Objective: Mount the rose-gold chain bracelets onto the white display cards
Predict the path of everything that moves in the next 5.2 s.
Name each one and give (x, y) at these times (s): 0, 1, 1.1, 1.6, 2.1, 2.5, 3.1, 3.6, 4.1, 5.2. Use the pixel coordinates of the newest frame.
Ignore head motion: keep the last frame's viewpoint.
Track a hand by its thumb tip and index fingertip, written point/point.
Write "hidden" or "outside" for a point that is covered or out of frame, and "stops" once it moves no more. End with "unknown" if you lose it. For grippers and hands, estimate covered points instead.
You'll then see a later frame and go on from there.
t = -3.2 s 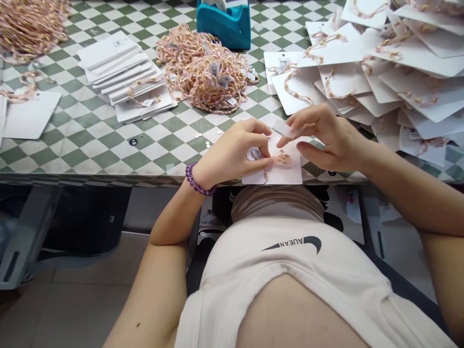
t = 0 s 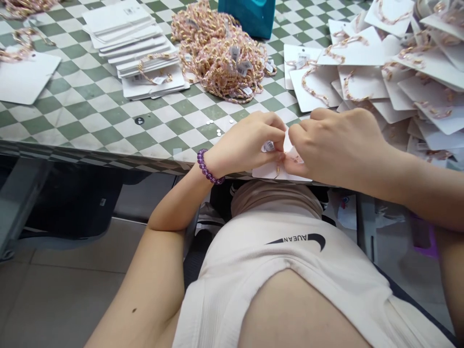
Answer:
white display card with rose-gold bracelet attached: (284, 159) (289, 162) (289, 161) (291, 161) (290, 162) (290, 162) (289, 163) (291, 163) (292, 166) (298, 164)
left hand: (282, 153)/(277, 157) (285, 156)/(279, 156) (285, 156)/(278, 157) (285, 156)/(277, 158) (283, 156)/(281, 156) (284, 154)/(281, 157) (281, 156)/(290, 155) (287, 159)/(278, 160) (288, 162)/(284, 159) (297, 161)/(285, 162)
right hand: (284, 150)/(305, 151) (287, 159)/(291, 153) (291, 155)/(293, 154) (300, 166)/(302, 166) (298, 156)/(292, 161) (299, 154)/(296, 160) (292, 157)/(293, 148) (295, 155)/(293, 121) (291, 150)/(293, 104) (311, 137)/(297, 123)

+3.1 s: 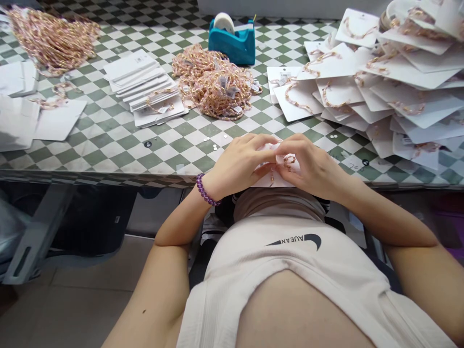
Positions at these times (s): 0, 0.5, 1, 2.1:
left hand: (271, 163)/(280, 161) (277, 165)/(271, 166) (279, 167)/(276, 165) (286, 166)/(276, 168)
right hand: (281, 163)/(279, 155) (283, 160)/(275, 132) (279, 157)/(276, 117) (297, 144)/(283, 132)

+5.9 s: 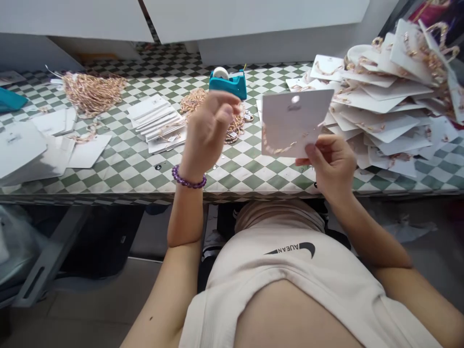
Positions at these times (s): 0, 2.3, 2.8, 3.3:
white display card with rose-gold bracelet attached: (294, 124) hidden (277, 114) (277, 114)

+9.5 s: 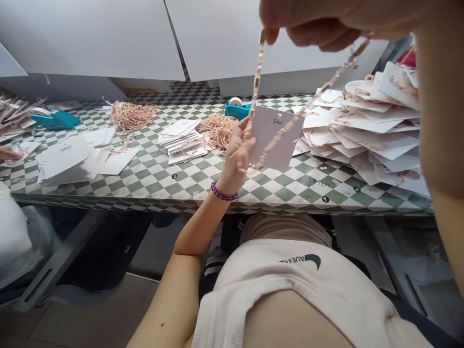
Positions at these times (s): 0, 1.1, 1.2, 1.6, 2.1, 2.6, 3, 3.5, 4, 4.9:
white display card: (274, 139) (270, 148) (270, 150) (270, 149) (273, 154) (275, 172) (274, 166) (276, 149) (272, 148) (272, 149)
rose-gold chain bracelet: (279, 130) (272, 154) (273, 157) (274, 137) (267, 156) (273, 168) (272, 167) stops
left hand: (254, 140)/(254, 116) (252, 148)/(263, 127) (254, 144)/(265, 129) (260, 137)/(264, 134) (249, 132)/(262, 129) (273, 157)/(266, 129) (269, 156)/(263, 125) (257, 136)/(260, 127) (258, 137)/(261, 131) (257, 135)/(261, 139)

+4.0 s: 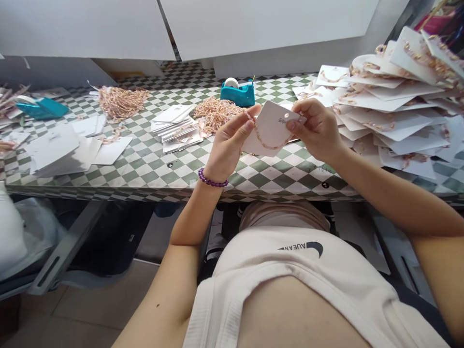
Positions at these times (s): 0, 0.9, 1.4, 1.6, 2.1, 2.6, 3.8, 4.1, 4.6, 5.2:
white display card: (270, 130) (269, 131) (271, 130) (275, 133) (265, 119) (285, 40) (263, 47) (270, 55) (281, 62) (279, 59)
rose-gold chain bracelet: (270, 146) (270, 147) (271, 151) (274, 154) (272, 145) (284, 99) (266, 82) (274, 81) (280, 90) (278, 89)
left hand: (254, 118)/(258, 111) (253, 115)/(257, 120) (252, 114)/(248, 135) (262, 122)/(259, 129) (256, 127)/(254, 115) unknown
right hand: (286, 125)/(290, 118) (288, 125)/(293, 119) (287, 124)/(289, 117) (286, 125)/(291, 117) (300, 113)/(297, 91) (304, 53)/(317, 35) (297, 68)/(300, 83) (320, 43)/(315, 59) (316, 45)/(310, 63) (311, 49)/(315, 63)

